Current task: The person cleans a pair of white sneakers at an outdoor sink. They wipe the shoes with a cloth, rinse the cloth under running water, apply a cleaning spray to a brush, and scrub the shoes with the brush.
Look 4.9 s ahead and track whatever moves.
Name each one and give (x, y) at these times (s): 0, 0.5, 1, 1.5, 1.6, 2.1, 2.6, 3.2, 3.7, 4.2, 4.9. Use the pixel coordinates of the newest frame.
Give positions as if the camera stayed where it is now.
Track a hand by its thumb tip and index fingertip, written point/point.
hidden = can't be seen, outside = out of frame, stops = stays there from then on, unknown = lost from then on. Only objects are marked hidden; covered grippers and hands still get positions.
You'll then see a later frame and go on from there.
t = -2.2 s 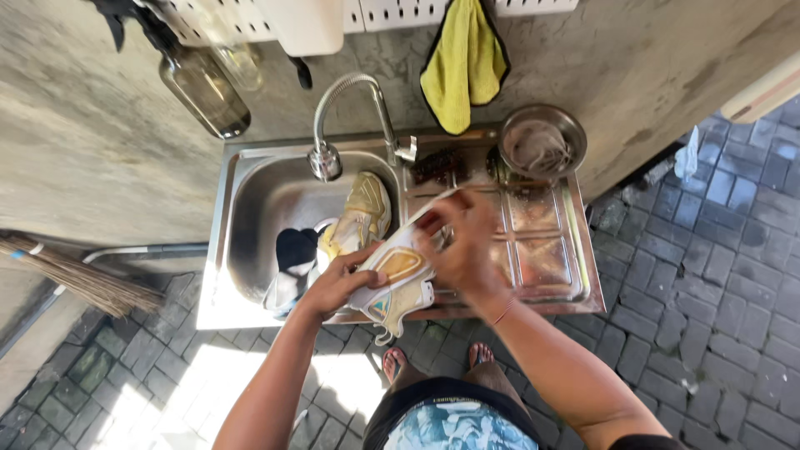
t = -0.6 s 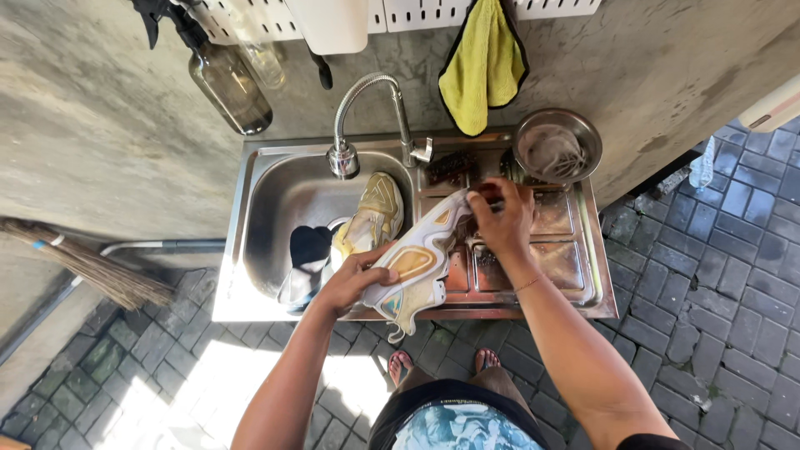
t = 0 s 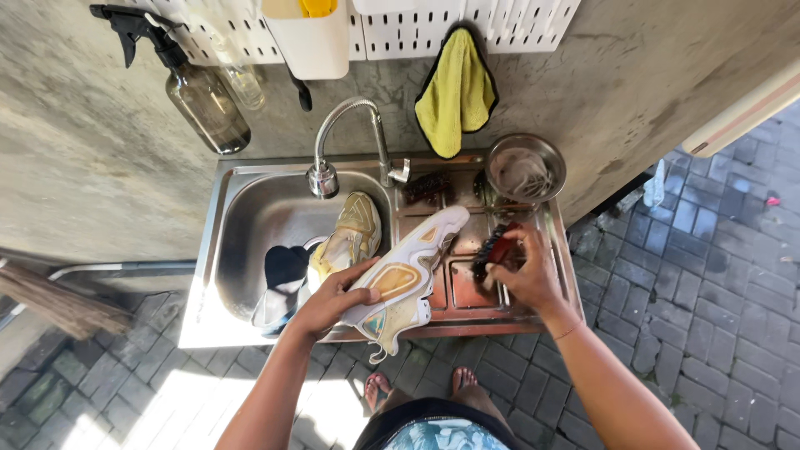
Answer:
white and gold sneaker: (405, 275) (400, 247) (389, 258) (396, 250) (397, 249) (377, 246) (376, 261) (375, 277) (407, 288) hidden hidden
yellow and grey cloth: (455, 91) (455, 91) (476, 98) (537, 122) (528, 156) (416, 233) (400, 231) (410, 253) (424, 242) (421, 259) (434, 216)
left hand: (378, 296)/(382, 259) (384, 281)/(327, 215) (389, 294)/(301, 230) (385, 282)/(346, 244) (389, 280)/(349, 240) (396, 272)/(356, 224) (406, 288)/(367, 234) (402, 299)/(367, 248) (405, 308)/(384, 262) (427, 287)/(400, 199) (420, 247)/(372, 155)
right hand: (490, 269)/(506, 237) (471, 110)/(512, 78) (497, 101)/(478, 56) (586, 144)/(568, 104) (558, 181)/(539, 125) (415, 226)/(411, 224) (379, 287)/(367, 261) (391, 275)/(393, 264) (419, 245)/(429, 260) (414, 282)/(430, 268) (456, 264)/(462, 260)

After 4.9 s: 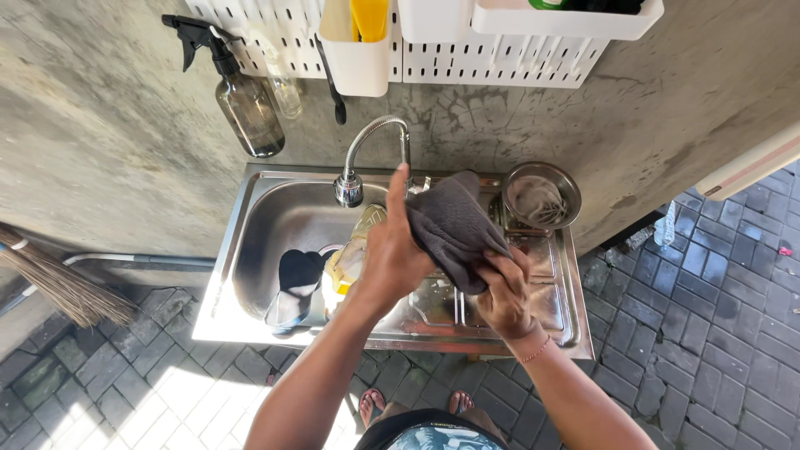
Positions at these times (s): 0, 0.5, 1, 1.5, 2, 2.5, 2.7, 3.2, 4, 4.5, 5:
white and gold sneaker: hidden (416, 235) (383, 244) (377, 256) (371, 261) (386, 263) (386, 262) (391, 265) (458, 266) (430, 284) (405, 300)
yellow and grey cloth: (455, 230) (580, 183) (418, 244) (428, 237) (420, 237) (443, 226) (448, 231) (459, 221) (402, 284) (506, 226) (457, 259)
left hand: (441, 257)/(404, 167) (425, 252)/(359, 181) (401, 264)/(367, 209) (386, 270)/(349, 228) (370, 272)/(324, 251) (370, 276)/(324, 269) (373, 278)/(326, 272) (360, 284)/(320, 278) (385, 330)/(377, 279) (386, 318)/(376, 287) (385, 325)/(371, 287)
right hand: (472, 277)/(479, 274) (693, 158)/(692, 141) (427, 253)/(414, 231) (425, 255)/(422, 240) (415, 257)/(412, 241) (441, 249)/(432, 228) (452, 255)/(442, 231) (474, 236)/(468, 216) (411, 309)/(386, 277) (514, 220)/(512, 202) (444, 269)/(448, 234)

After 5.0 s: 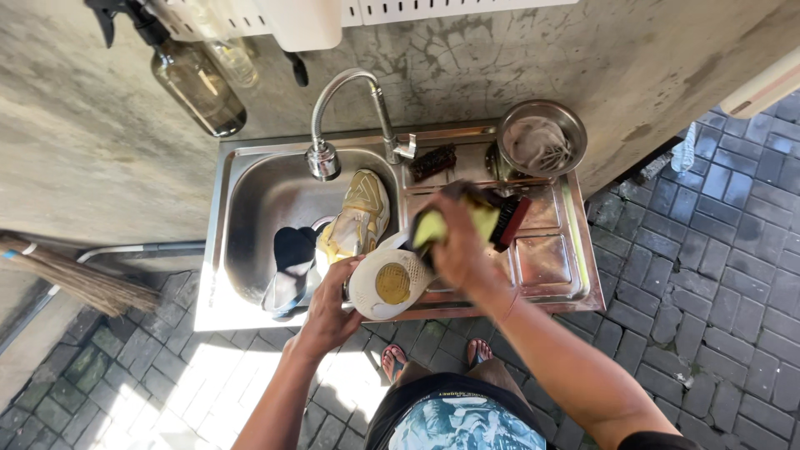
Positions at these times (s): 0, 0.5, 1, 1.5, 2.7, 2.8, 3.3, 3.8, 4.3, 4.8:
white and gold sneaker: (398, 275) (413, 266) (401, 269) (428, 236) (382, 277) (368, 286) (390, 273) (385, 261) (397, 262) (416, 260)
yellow and grey cloth: (452, 222) (455, 204) (427, 266) (445, 257) (420, 255) (416, 267) (436, 204) (438, 231) (431, 205) (438, 222)
left hand: (379, 302)/(359, 266) (376, 302)/(356, 274) (388, 300)/(389, 285) (442, 280)/(423, 228) (378, 307)/(357, 234) (363, 316)/(346, 245) (345, 311)/(354, 268) (401, 328)/(365, 250) (387, 319)/(371, 262) (429, 281)/(411, 221)
right hand: (440, 234)/(440, 196) (450, 187)/(460, 174) (433, 322)/(402, 272) (436, 273)/(433, 235) (405, 294)/(389, 268) (386, 329)/(377, 292) (446, 219)/(444, 202) (438, 272)/(417, 217) (437, 196)/(428, 177) (443, 206)/(434, 189)

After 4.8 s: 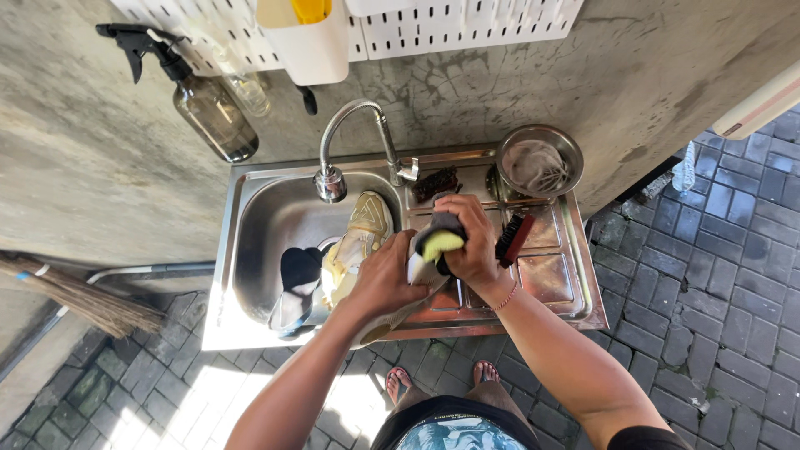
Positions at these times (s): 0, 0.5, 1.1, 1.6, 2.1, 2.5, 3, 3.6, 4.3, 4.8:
white and gold sneaker: (419, 278) (415, 240) (409, 240) (397, 251) (364, 246) (371, 224) (383, 233) (366, 243) (366, 229) (436, 259)
yellow and grey cloth: (440, 240) (465, 255) (431, 274) (421, 241) (436, 322) (418, 282) (417, 267) (402, 259) (518, 329) (579, 184)
left hand: (432, 298)/(414, 239) (431, 277)/(396, 223) (426, 282)/(397, 228) (425, 282)/(397, 231) (379, 251)/(336, 209) (352, 212)/(370, 205) (382, 229)/(392, 229) (368, 253)/(383, 241) (366, 222)/(345, 201) (482, 260)/(480, 232)
right hand: (444, 225)/(435, 208) (473, 243)/(460, 243) (439, 258)/(447, 216) (433, 309)/(407, 194) (431, 306)/(442, 269) (388, 307)/(393, 237) (390, 290)/(399, 213) (378, 262)/(375, 200) (524, 319)/(509, 276) (645, 183)/(567, 116)

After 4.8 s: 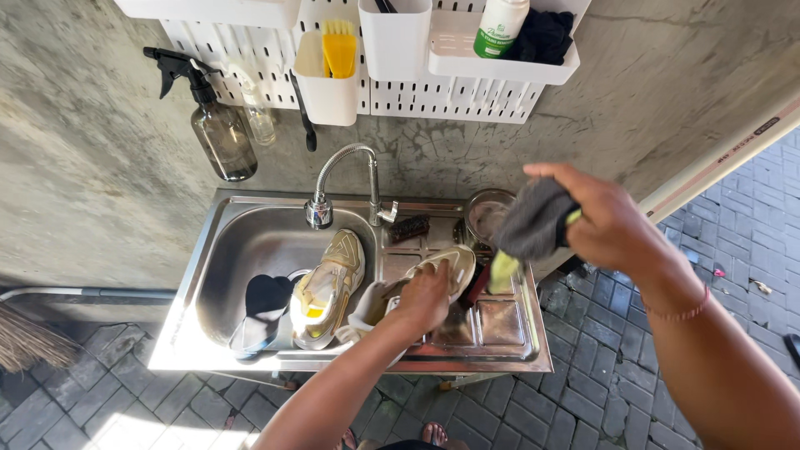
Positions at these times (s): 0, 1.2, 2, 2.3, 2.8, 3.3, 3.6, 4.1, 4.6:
white and gold sneaker: (406, 294) (415, 311) stops
white and gold sneaker: (328, 288) (319, 285) (288, 285) (234, 316) (207, 313) (204, 318) stops
yellow and grey cloth: (532, 228) (528, 212) (530, 229) (529, 229) (528, 228) (526, 227) (493, 203) (309, 276) (331, 240)
left hand: (447, 301)/(446, 275) (337, 336)/(323, 328) (299, 293)/(284, 286) (246, 309)/(235, 293) (260, 312)/(248, 290) (271, 337)/(267, 327) (267, 329)/(264, 320) (317, 264)/(314, 249) (315, 221)/(323, 226)
right hand: (579, 230)/(525, 176) (554, 175)/(531, 156) (569, 207)/(548, 173) unknown

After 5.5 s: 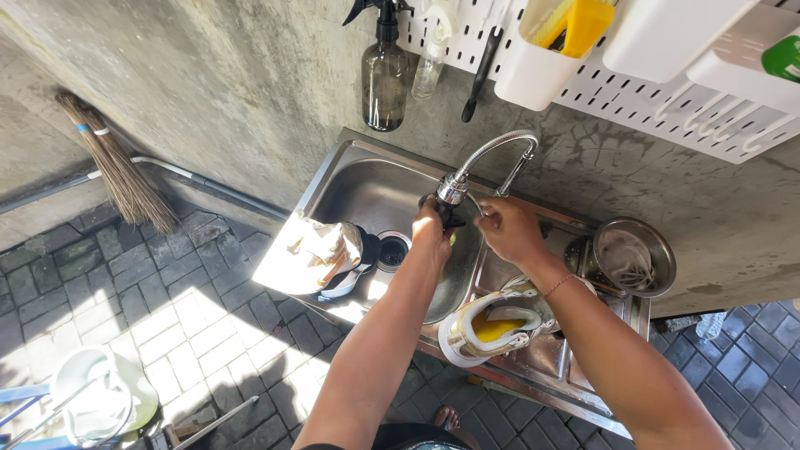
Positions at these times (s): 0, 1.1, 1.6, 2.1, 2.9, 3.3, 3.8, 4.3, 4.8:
yellow and grey cloth: (444, 215) (437, 229) (435, 249) (416, 238) (430, 255) (418, 236) (430, 248) (416, 222) (410, 236)
left hand: (432, 199)/(438, 204) (422, 213)/(429, 223) (425, 236)/(432, 242) (402, 228)/(420, 226) (423, 247)/(425, 251) (397, 223)/(417, 231) (421, 225)/(419, 219) (415, 217)/(410, 224) (389, 216)/(414, 224)
right hand: (481, 218)/(481, 202) (420, 223)/(426, 217) (423, 229)/(429, 236) (417, 242)/(414, 222) (419, 235)/(426, 237) (413, 239)/(405, 225) (411, 227)/(418, 231) (406, 223)/(413, 225) (414, 214)/(414, 215)

